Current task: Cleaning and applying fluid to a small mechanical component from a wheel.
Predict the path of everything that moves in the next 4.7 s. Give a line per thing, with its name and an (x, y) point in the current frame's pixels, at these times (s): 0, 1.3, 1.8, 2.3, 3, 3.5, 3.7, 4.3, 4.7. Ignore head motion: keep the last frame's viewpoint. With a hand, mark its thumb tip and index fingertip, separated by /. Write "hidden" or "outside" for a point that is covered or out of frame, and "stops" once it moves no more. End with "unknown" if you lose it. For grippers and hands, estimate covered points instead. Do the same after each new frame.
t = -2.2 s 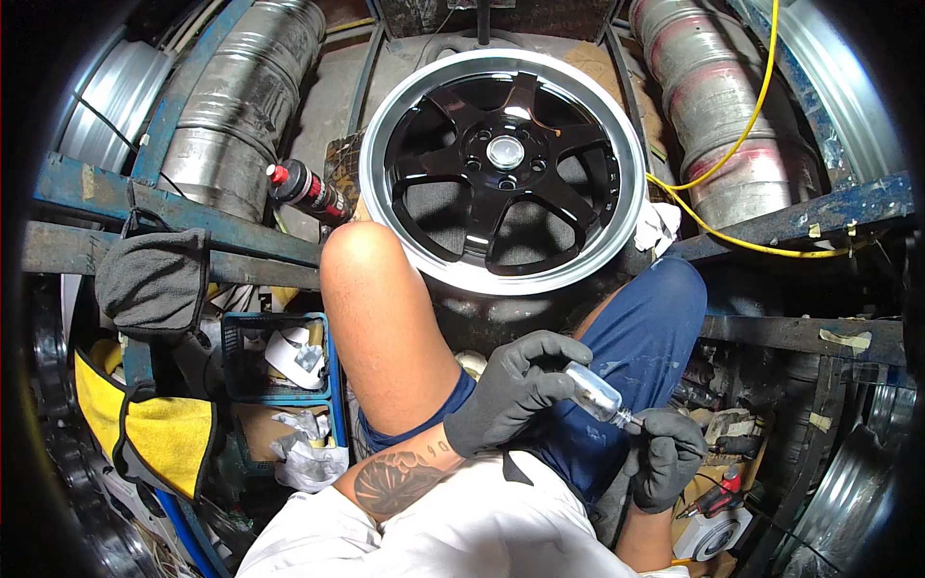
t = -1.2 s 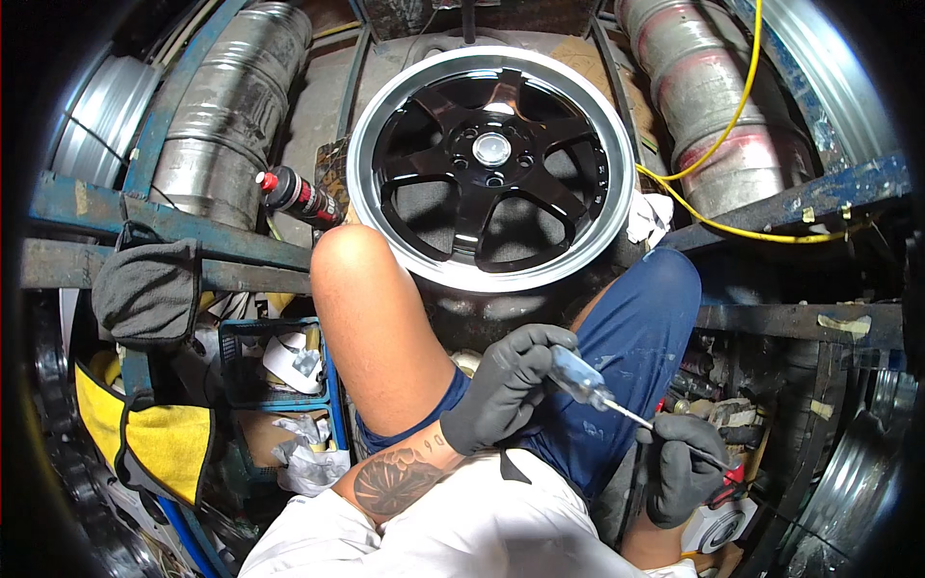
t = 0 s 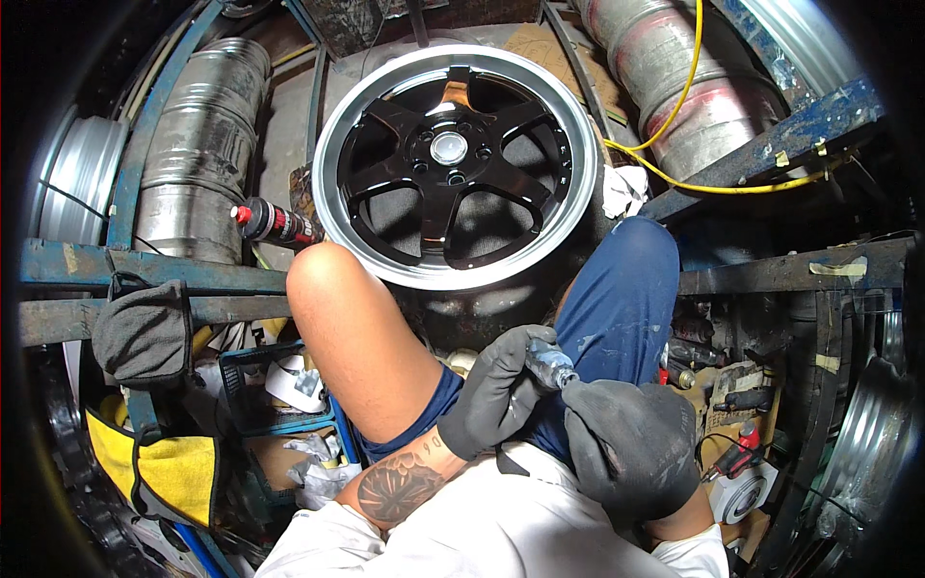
small clear bottle with blue-grey residue: (551, 366) (541, 376) (540, 365) (543, 364) (541, 362) (530, 359) (534, 362) (540, 362) (557, 364)
thin paintbrush: hidden (564, 404) (570, 400) (581, 406) (597, 413) (571, 395) (592, 423) (615, 408) (615, 396)
left hand: (533, 365)/(554, 340) (492, 342)/(540, 342) (498, 334)/(541, 338) (513, 340)/(542, 329) (517, 347)/(540, 331) (488, 330)/(529, 329) (506, 339)/(538, 335) (515, 348)/(532, 331) (524, 350)/(547, 341)
right hand: (589, 441)/(579, 406) (576, 449)/(561, 429) (593, 439)/(582, 419) (581, 412)/(569, 395) (590, 404)/(577, 390) (588, 428)/(581, 412) (581, 418)/(576, 397) (590, 414)/(586, 397) (608, 398)/(602, 387)

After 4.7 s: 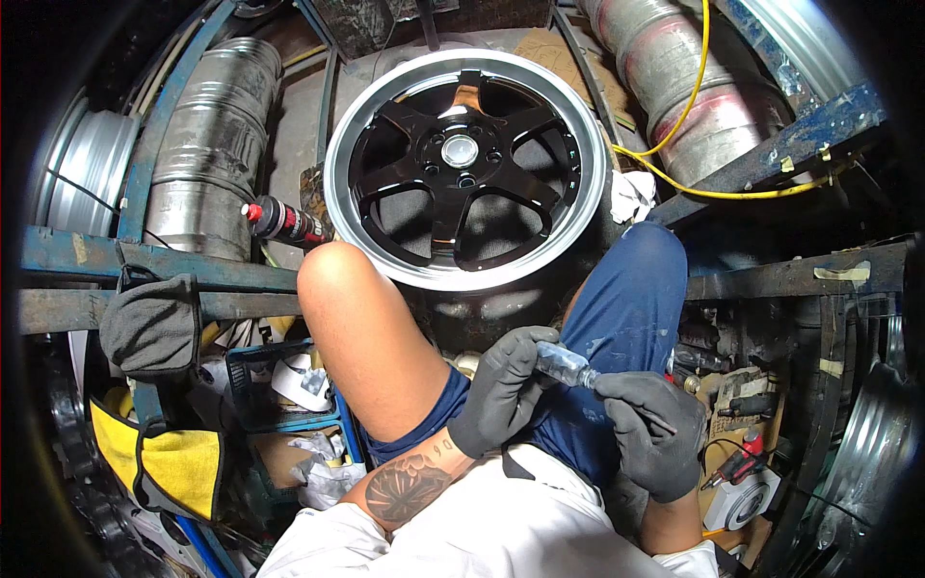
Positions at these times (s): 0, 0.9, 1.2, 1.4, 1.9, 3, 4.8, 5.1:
small clear bottle with blue-grey residue: (564, 366) (553, 357) (551, 350) (556, 351) (553, 352) (530, 362) (521, 347) (523, 343)
thin paintbrush: (622, 397) (642, 378) (662, 379) (672, 378) (675, 376) (666, 389) stops
left hand: (531, 352)/(554, 343) (509, 338)/(538, 327) (529, 354)/(546, 327) (532, 358)/(548, 328) (544, 361)/(546, 334) (494, 326)/(540, 325) (491, 314)/(537, 310) (499, 319)/(539, 305)
right hand: (614, 400)/(609, 388) (646, 387)/(639, 375) (685, 383)/(675, 372) (700, 380)/(688, 367) (711, 378)/(698, 364) (701, 395)/(691, 378) (686, 402)/(678, 384) (684, 403)/(679, 383)

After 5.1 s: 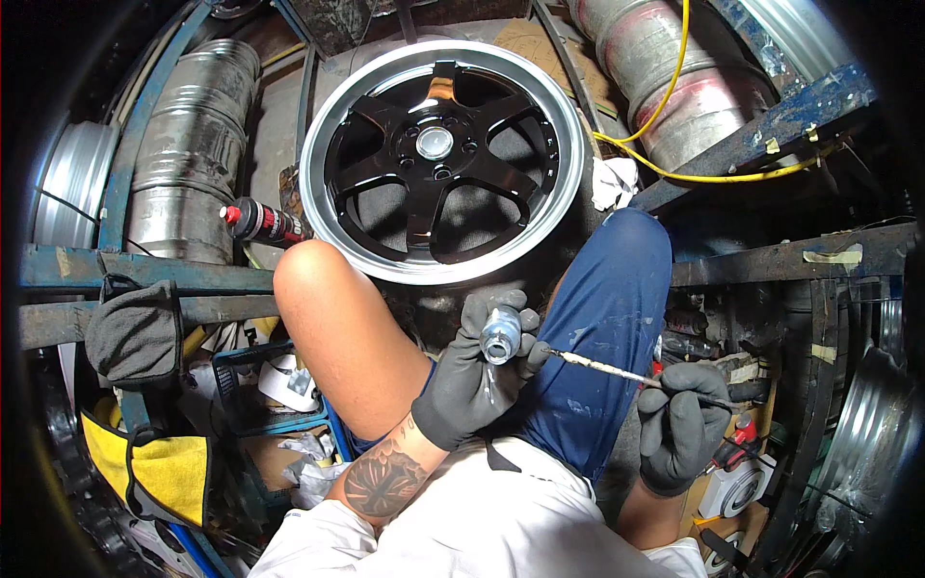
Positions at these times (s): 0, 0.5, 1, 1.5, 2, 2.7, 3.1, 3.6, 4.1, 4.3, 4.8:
small clear bottle with blue-grey residue: (500, 334) (524, 339) (544, 348) (571, 345) (577, 361) (576, 369) (576, 369) (577, 368) (578, 374) (578, 374) (587, 364)
thin paintbrush: (646, 381) (634, 397) (612, 379) (638, 362) (642, 369) (645, 384) (643, 374) (645, 391) (645, 387) (646, 387) (660, 385)
left hand: (474, 310)/(515, 295) (502, 329)/(522, 305) (501, 328)/(529, 311) (546, 364)/(549, 317) (559, 379)/(554, 333) (554, 386)/(556, 343) (554, 391)/(554, 343) (555, 384)/(558, 345) (553, 383)/(554, 351) (553, 384)/(555, 348) (560, 373)/(564, 333)
right hand: (671, 393)/(664, 372) (651, 415)/(645, 397) (613, 387)/(608, 370) (650, 364)/(642, 351) (666, 366)/(648, 357) (668, 383)/(653, 371) (672, 368)/(651, 360) (664, 395)/(653, 382) (670, 384)/(651, 373) (674, 384)/(654, 375) (695, 394)/(675, 381)

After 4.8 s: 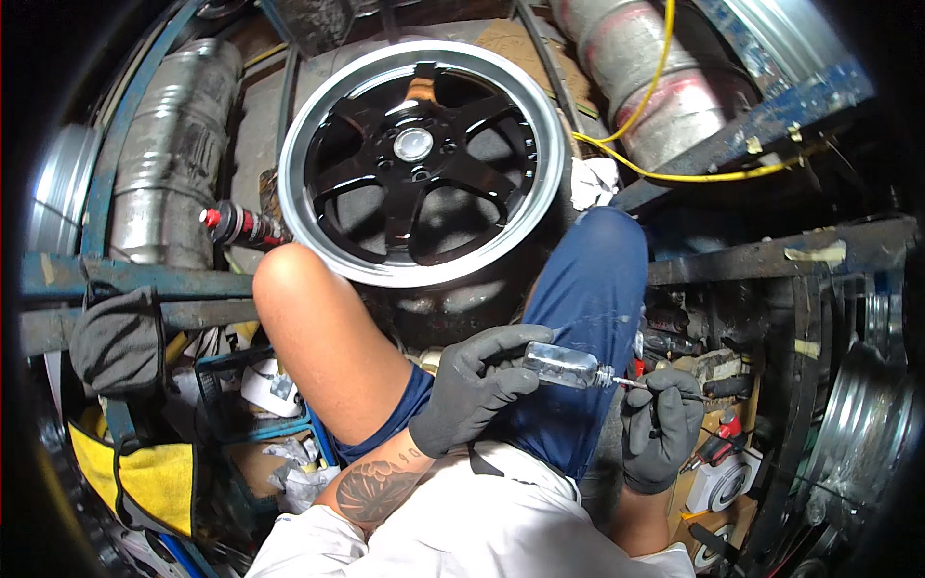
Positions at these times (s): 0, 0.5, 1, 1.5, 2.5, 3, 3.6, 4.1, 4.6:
small clear bottle with blue-grey residue: (565, 366) (703, 338) (674, 332) (665, 339) (660, 340) (662, 342) (661, 342) stops
thin paintbrush: (640, 384) (721, 382) (669, 382) (671, 396) (641, 363) (640, 367) (644, 382) (649, 368) (656, 388)
left hand: (538, 376)/(541, 335) (696, 319)/(697, 317) (674, 331)/(672, 313) (664, 335)/(673, 317) (664, 329)/(661, 311) (663, 334)/(660, 310) (662, 334)/(655, 316) (658, 327)/(648, 320) (661, 328)/(646, 320)
right hand: (675, 393)/(655, 380) (731, 400)/(724, 380) (660, 405)/(680, 386) (679, 405)/(672, 394) (651, 378)/(648, 369) (630, 387)/(647, 368) (652, 402)/(649, 386) (648, 390)/(654, 368) (663, 401)/(654, 386)

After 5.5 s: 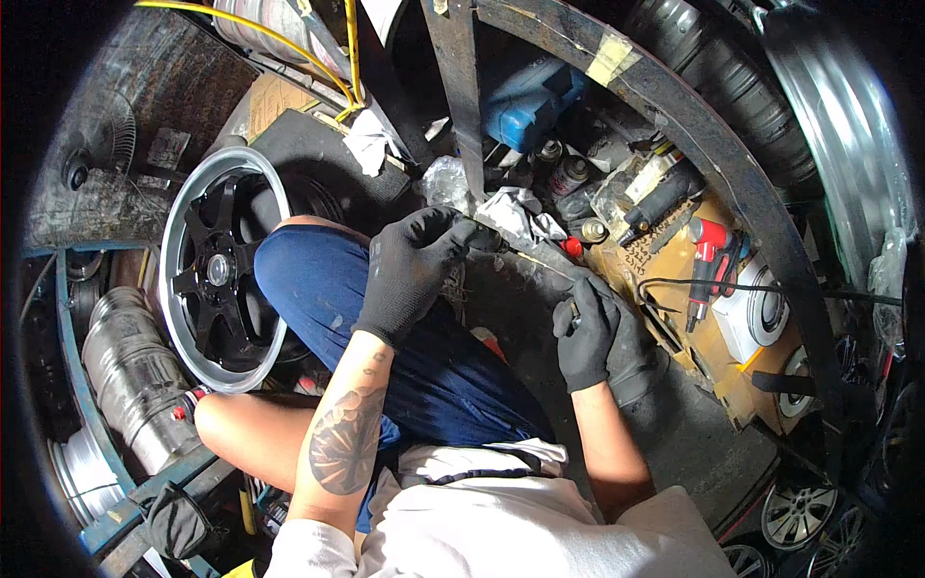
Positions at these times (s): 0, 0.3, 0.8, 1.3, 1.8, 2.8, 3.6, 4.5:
small clear bottle with blue-grey residue: (480, 238) (481, 239) (484, 241) (482, 238) (464, 238) (404, 283) (275, 194) (266, 193)
thin paintbrush: (565, 276) (572, 275) (537, 255) (550, 270) (562, 283) (557, 284) (327, 208) (303, 187)
left hand: (466, 228)/(460, 226) (455, 225)/(461, 223) (449, 222)/(462, 228) (443, 218)/(459, 223) (420, 218)/(453, 216) (403, 230)/(438, 236) (264, 145)/(288, 137) (278, 165)/(284, 143)
right hand: (579, 285)/(567, 273) (596, 282)/(580, 269) (527, 272)/(535, 249) (541, 280)/(542, 264) (555, 288)/(549, 276) (534, 268)/(532, 252) (475, 264)/(474, 252) (492, 262)/(503, 255)

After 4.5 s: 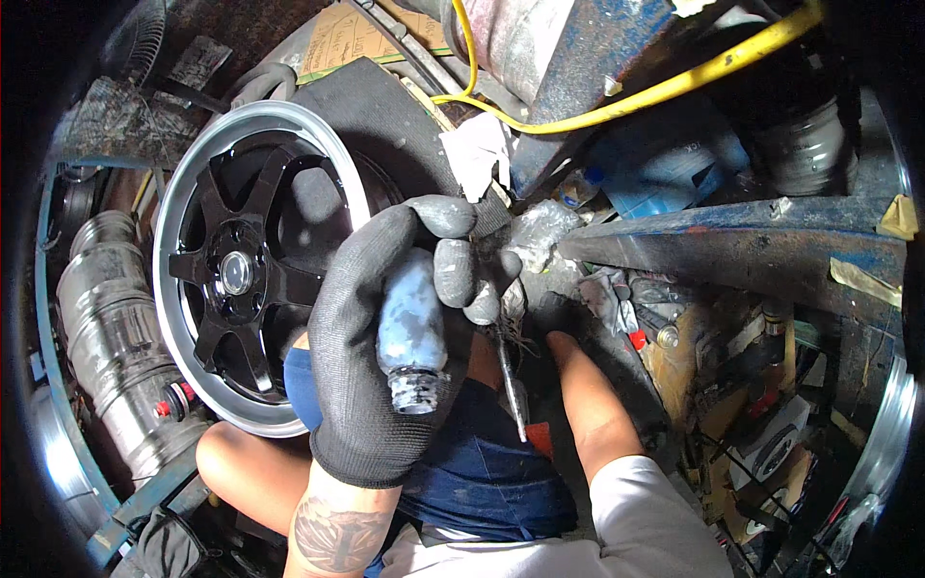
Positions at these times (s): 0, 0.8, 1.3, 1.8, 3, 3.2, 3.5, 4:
small clear bottle with blue-grey residue: (412, 327) (411, 325) (416, 319) (408, 322) (438, 306) (437, 308) (458, 284) (435, 310)
thin paintbrush: (504, 361) (498, 359) (501, 357) (488, 363) (497, 374) (510, 381) (521, 341) (623, 450)
left hand: (445, 278)/(455, 222) (392, 251)/(460, 223) (394, 223)/(459, 217) (376, 231)/(450, 224) (410, 213)/(473, 224) (430, 232)/(481, 240) (420, 218)/(482, 221) (380, 252)/(431, 215)
right hand: (533, 306)/(545, 301) (520, 313)/(534, 312) (525, 313)/(543, 315) (524, 313)/(545, 307) (556, 339)/(567, 337) (564, 352)/(573, 345) (556, 370)/(578, 313) (632, 465)/(634, 452)

